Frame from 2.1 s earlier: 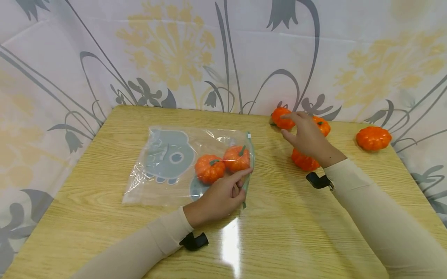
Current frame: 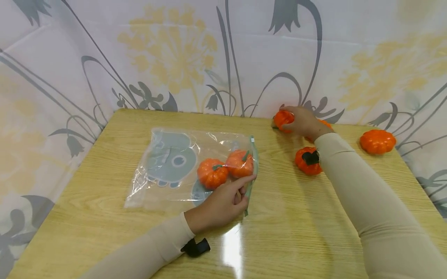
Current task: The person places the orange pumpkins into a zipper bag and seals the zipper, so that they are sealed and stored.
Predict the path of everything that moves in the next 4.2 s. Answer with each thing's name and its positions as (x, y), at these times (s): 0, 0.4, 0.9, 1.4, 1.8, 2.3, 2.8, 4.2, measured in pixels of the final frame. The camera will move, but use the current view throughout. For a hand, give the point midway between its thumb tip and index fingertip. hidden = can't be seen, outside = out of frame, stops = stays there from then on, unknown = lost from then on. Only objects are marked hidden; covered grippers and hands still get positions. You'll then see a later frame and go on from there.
small orange pumpkin: (285, 120) (285, 121) (284, 122) (283, 123) (283, 124) (279, 122) (275, 125) (281, 153)
right hand: (283, 119) (282, 120) (283, 121) (281, 122) (281, 122) (276, 119) (274, 122) (285, 149)

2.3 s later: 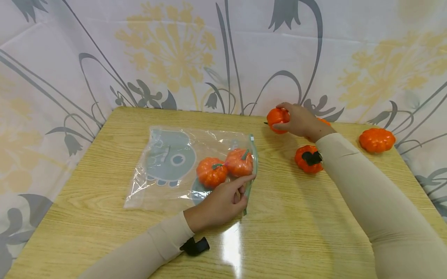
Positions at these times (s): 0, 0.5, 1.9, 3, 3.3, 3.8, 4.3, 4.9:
small orange pumpkin: (279, 120) (274, 124) (281, 151) (277, 160) (274, 163) (269, 167) (266, 168) (261, 170)
right hand: (276, 118) (274, 121) (285, 147) (282, 156) (277, 160) (273, 166) (271, 167) (267, 169)

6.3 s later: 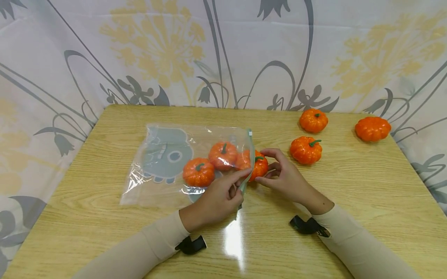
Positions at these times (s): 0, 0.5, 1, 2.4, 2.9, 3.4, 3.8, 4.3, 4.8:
small orange pumpkin: (251, 165) (250, 165) (248, 165) (242, 167) (239, 168) (237, 170) stops
right hand: (260, 165) (258, 166) (258, 163) (257, 168) (255, 169) (254, 171) (256, 170) (266, 161) (279, 150)

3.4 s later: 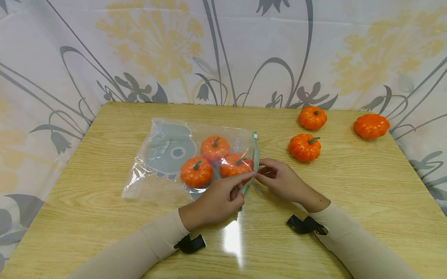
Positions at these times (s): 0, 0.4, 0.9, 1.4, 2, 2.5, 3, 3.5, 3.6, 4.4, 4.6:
right hand: (253, 169) (255, 167) (265, 159) (278, 148) (295, 138) (300, 137) (300, 139) (300, 141) stops

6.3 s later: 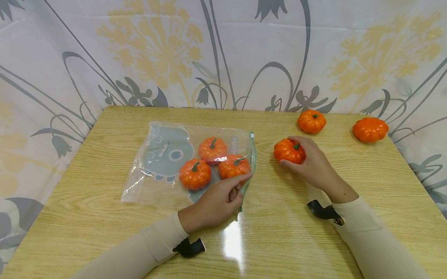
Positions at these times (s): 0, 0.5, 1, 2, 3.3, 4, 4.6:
small orange pumpkin: (290, 153) (285, 155) (278, 159) (270, 166) (261, 170) (258, 168) (253, 166)
right hand: (286, 150) (280, 152) (274, 156) (265, 164) (259, 169) (259, 167) (255, 164)

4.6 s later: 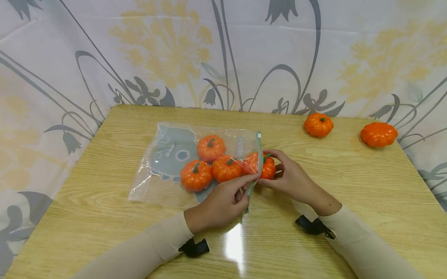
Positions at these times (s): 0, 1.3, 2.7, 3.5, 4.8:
small orange pumpkin: (259, 167) (244, 162) (240, 161) stops
right hand: (261, 166) (251, 162) (249, 160) (275, 142) (312, 120)

